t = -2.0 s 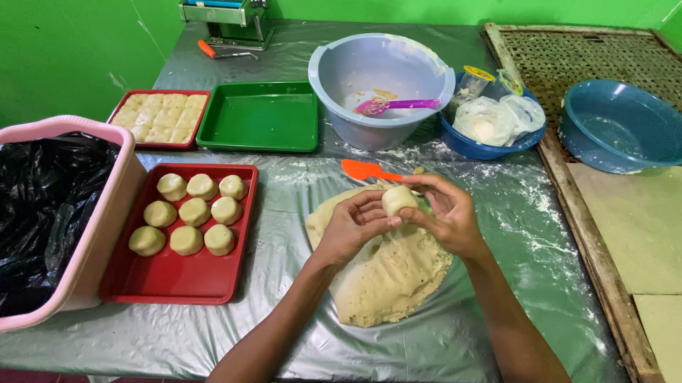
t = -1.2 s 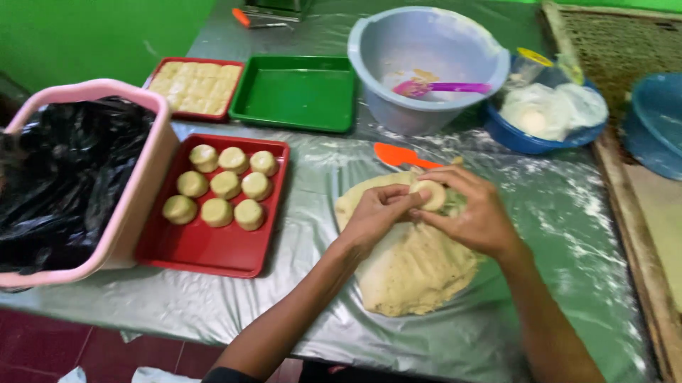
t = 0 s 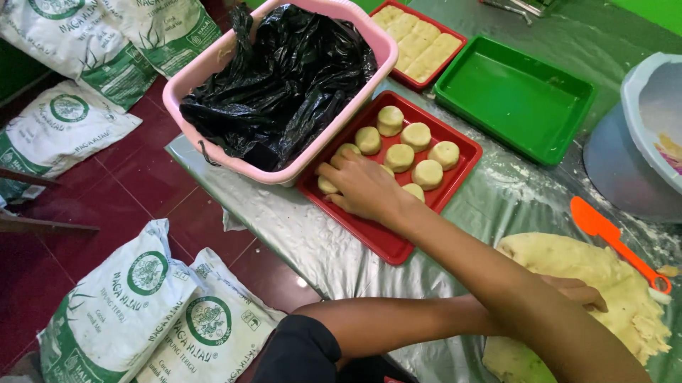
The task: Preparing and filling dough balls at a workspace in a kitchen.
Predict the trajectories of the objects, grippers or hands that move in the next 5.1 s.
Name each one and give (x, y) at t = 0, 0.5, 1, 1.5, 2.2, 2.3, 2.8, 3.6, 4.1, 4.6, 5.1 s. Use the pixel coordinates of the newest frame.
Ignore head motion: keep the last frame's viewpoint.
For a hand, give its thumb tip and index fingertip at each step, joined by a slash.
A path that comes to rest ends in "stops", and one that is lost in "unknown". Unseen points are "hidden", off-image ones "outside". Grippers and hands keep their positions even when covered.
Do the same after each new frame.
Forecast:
round dough ball: (329, 183) (311, 199) stops
left hand: (534, 302)/(532, 286) (461, 293)/(461, 282) (522, 286)/(517, 270) (576, 300)/(576, 277) (605, 289)/(648, 267) (603, 291)/(648, 269) (674, 310)/outside outside outside (642, 325)/(680, 311) (645, 330)/(675, 311)
right hand: (333, 199)/(324, 170) (330, 197)/(318, 180) (323, 213)/(312, 183) (578, 244)/(574, 211) (623, 310)/(641, 289) (616, 306)/(633, 290) (634, 327)/(663, 307) (662, 346)/outside (661, 373)/outside (655, 352)/(676, 344) (674, 364)/outside

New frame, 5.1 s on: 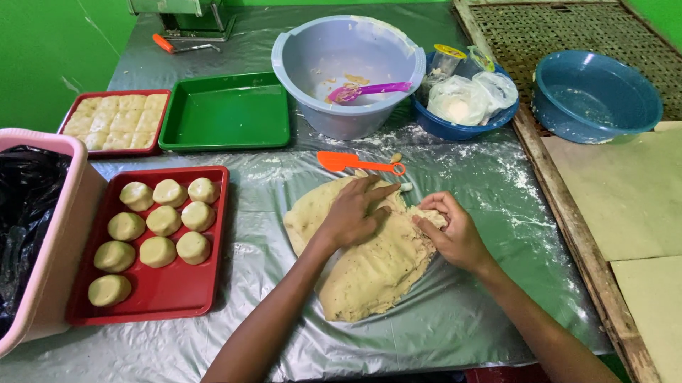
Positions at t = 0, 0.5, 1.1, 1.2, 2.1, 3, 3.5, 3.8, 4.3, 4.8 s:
small piece of dough: (432, 219) (422, 221) (434, 220) (449, 217) (359, 197) (362, 208) (380, 206) (353, 210) (330, 200) (356, 203)
left hand: (387, 212)/(398, 187) (389, 215)/(398, 187) (390, 217)/(398, 187) (387, 217)/(396, 188) (376, 168)/(382, 176) (331, 172)/(383, 195) (330, 173)/(369, 174) (347, 179)/(367, 162) (345, 170)/(351, 206) (320, 174)/(363, 189)
right hand: (414, 221)/(422, 204) (411, 232)/(412, 215) (423, 235)/(421, 217) (437, 226)/(433, 214) (397, 189)/(399, 147) (349, 207)/(354, 180) (382, 172)/(369, 213) (357, 185)/(334, 205) (387, 182)/(370, 157) (359, 210)/(351, 179)

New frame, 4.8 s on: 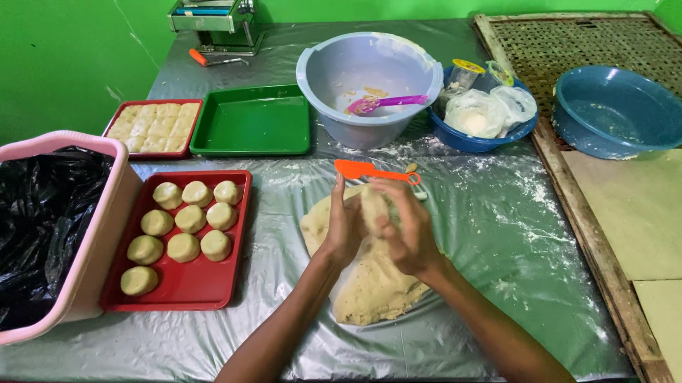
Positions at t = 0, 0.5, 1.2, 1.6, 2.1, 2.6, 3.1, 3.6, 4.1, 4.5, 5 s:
small piece of dough: (374, 210) (422, 211) (359, 211) (352, 211) (357, 216) (361, 222) (366, 227) (375, 210) (389, 218) (390, 219) (413, 209)
left hand: (340, 181)/(382, 197) (361, 185)/(397, 203) (386, 196)/(385, 183) (378, 192)/(367, 227) (351, 184)/(386, 222) (377, 196)/(394, 180) (370, 187)/(379, 226) (380, 207)/(384, 198) (401, 233)/(397, 222) (391, 221)/(391, 219) (362, 192)/(379, 205)
right hand: (377, 216)/(370, 187) (420, 184)/(414, 224) (364, 223)/(374, 172) (398, 213)/(381, 187) (386, 210)/(385, 213) (383, 215)/(373, 236) (403, 202)/(391, 175) (365, 235)/(364, 189) (368, 230)/(369, 204) (371, 228)/(370, 187) (383, 207)/(391, 206)

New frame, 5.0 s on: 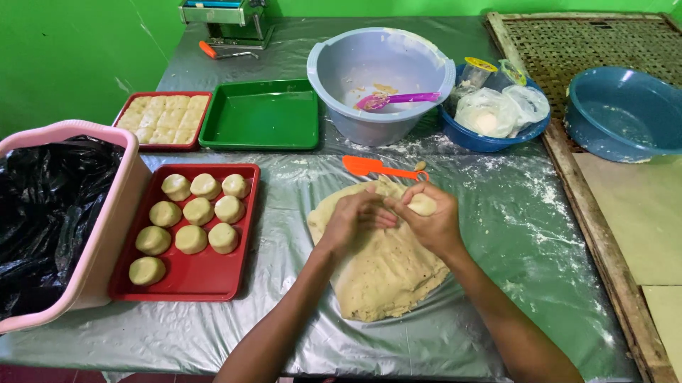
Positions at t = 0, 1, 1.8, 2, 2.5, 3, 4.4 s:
small piece of dough: (422, 205) (396, 219) (399, 217) (397, 218) (397, 223) (399, 220) (419, 212)
left hand: (370, 188)/(387, 202) (402, 230)/(397, 230) (401, 231)/(394, 234) (406, 228)/(403, 227) (396, 220)/(397, 232) (402, 232)/(397, 235) (392, 202)/(399, 208)
right hand: (392, 203)/(400, 202) (373, 219)/(372, 200) (380, 217)/(381, 211) (378, 216)/(383, 200) (372, 224)/(371, 208) (376, 221)/(375, 214) (440, 178)/(416, 204)

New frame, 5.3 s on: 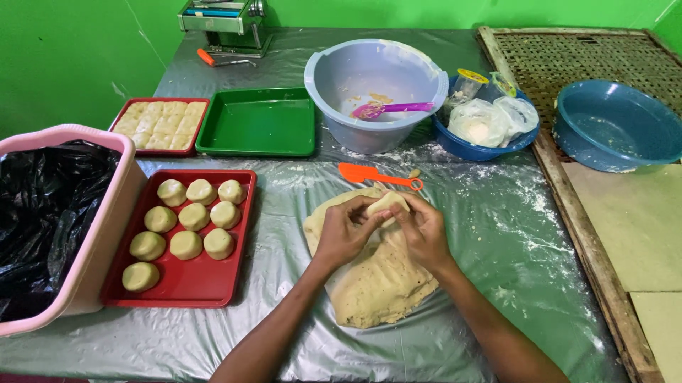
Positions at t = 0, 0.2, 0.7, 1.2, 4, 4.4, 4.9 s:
small piece of dough: (387, 205) (388, 205) (388, 203) (388, 203) (375, 196) (378, 200) (378, 192)
left hand: (390, 217)/(385, 202) (397, 217)/(386, 201) (390, 215)/(384, 202) (395, 215)/(392, 214) (375, 203)/(379, 206) (384, 204)/(384, 200) (380, 198)/(370, 191)
right hand: (393, 205)/(386, 193) (395, 205)/(389, 196) (399, 216)/(396, 196) (396, 211)/(390, 193) (414, 348)/(420, 347) (381, 198)/(390, 178) (385, 193)/(381, 185)

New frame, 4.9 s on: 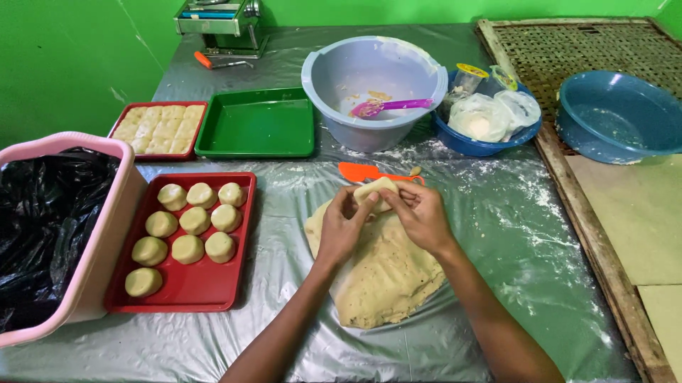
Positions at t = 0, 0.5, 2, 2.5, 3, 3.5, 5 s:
small piece of dough: (375, 193) (373, 202) (357, 208) (357, 229) (370, 234) (382, 238) (375, 234)
left hand: (377, 198)/(368, 191) (381, 202)/(376, 189) (339, 185)/(364, 180) (351, 187)/(368, 213) (355, 203)/(368, 221) (367, 193)/(396, 191) (355, 189)/(390, 183)
right hand: (382, 193)/(378, 185) (385, 195)/(380, 193) (362, 221)/(360, 195) (401, 210)/(385, 199) (353, 232)/(349, 206) (399, 203)/(382, 232) (365, 238)/(361, 175)

